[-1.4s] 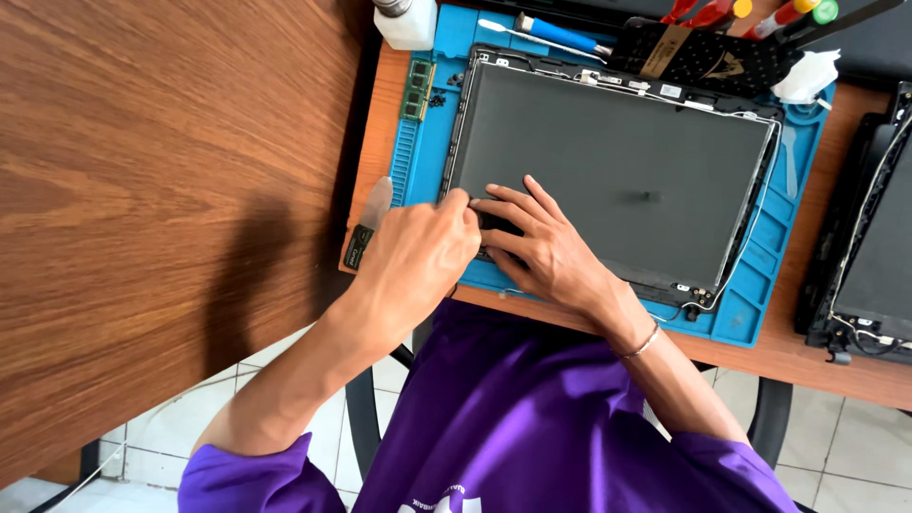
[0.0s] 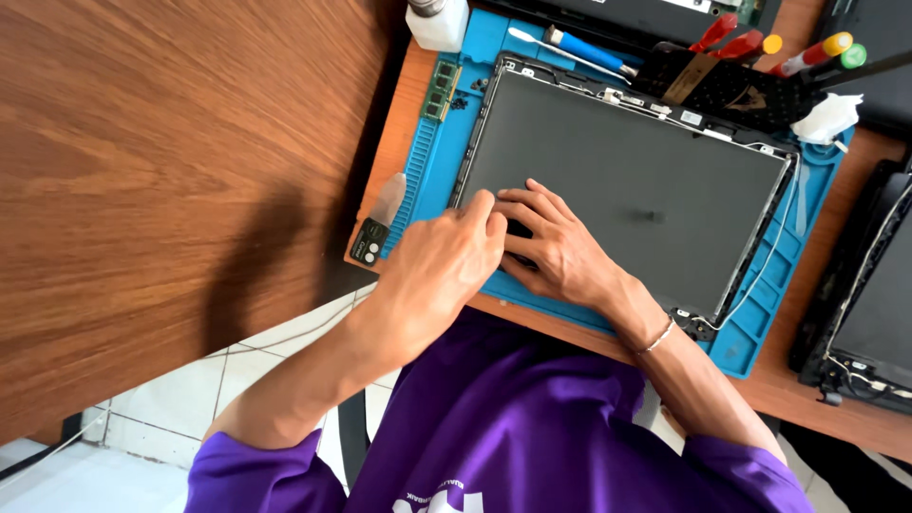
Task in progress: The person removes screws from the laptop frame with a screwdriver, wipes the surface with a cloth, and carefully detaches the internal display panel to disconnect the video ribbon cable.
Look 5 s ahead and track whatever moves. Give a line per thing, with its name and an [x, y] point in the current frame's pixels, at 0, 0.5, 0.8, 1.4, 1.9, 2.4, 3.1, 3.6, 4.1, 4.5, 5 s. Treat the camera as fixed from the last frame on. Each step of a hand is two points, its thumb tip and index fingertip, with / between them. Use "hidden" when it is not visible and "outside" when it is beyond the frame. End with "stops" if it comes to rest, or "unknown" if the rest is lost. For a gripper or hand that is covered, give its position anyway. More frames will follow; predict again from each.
yellow-green screwdriver: hidden hidden hidden hidden hidden [473, 234] [471, 237] [445, 230] [426, 159] [429, 167] [432, 177]
left hand: [462, 233]/[471, 220] [461, 229]/[462, 221] [465, 232]/[468, 222] [455, 240]/[464, 230] [464, 233]/[468, 223] [466, 235]/[443, 240] [459, 238]/[441, 241] [446, 231]/[427, 236] [425, 170]/[414, 161] [434, 186]/[448, 132] [429, 187]/[433, 134]
right hand: [502, 259]/[487, 235] [503, 258]/[492, 241] [503, 258]/[492, 239] [503, 260]/[490, 239] [505, 260]/[491, 240] [499, 257]/[484, 240] [498, 258]/[483, 239] [498, 258]/[483, 235] [497, 260]/[485, 233] [506, 248]/[495, 222] [683, 160]/[700, 136]

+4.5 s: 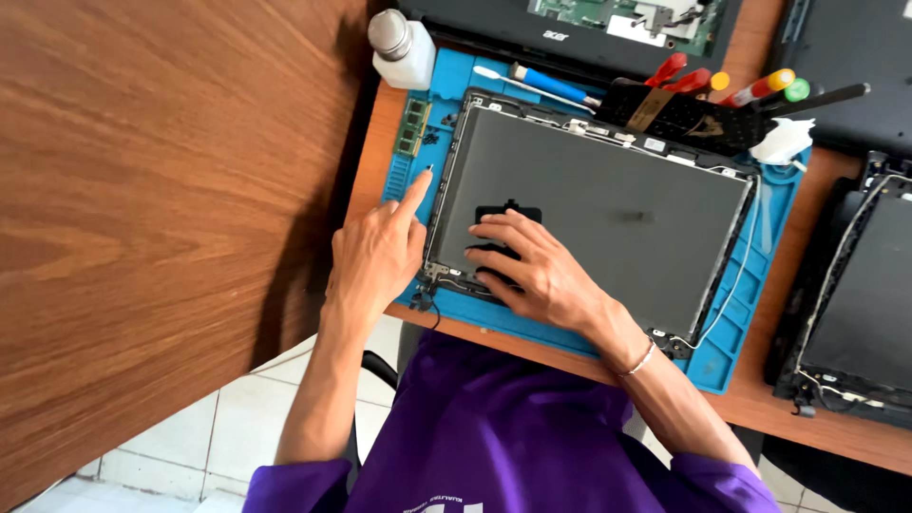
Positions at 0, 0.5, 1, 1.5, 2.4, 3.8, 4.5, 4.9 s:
yellow-green screwdriver: [403, 205] [407, 213] [480, 157] [591, 101] [517, 152] [490, 174] [530, 159] [559, 158]
black rectangular sheet: [674, 118] [674, 118] [682, 123] [689, 134] [616, 162] [592, 157] [592, 167] [602, 177]
left hand: [410, 221]/[421, 169] [405, 223]/[406, 172] [502, 159]/[502, 140] [607, 119]/[608, 97] [536, 154]/[546, 141] [507, 173]/[516, 166] [542, 159]/[551, 151] [565, 161]/[571, 158]
right hand: [482, 278]/[470, 255] [645, 188]/[659, 166] [759, 158]/[783, 136] [754, 162]/[764, 158] [708, 151]/[714, 131] [663, 147]/[680, 137] [653, 145]/[677, 141] [673, 144]/[684, 139]

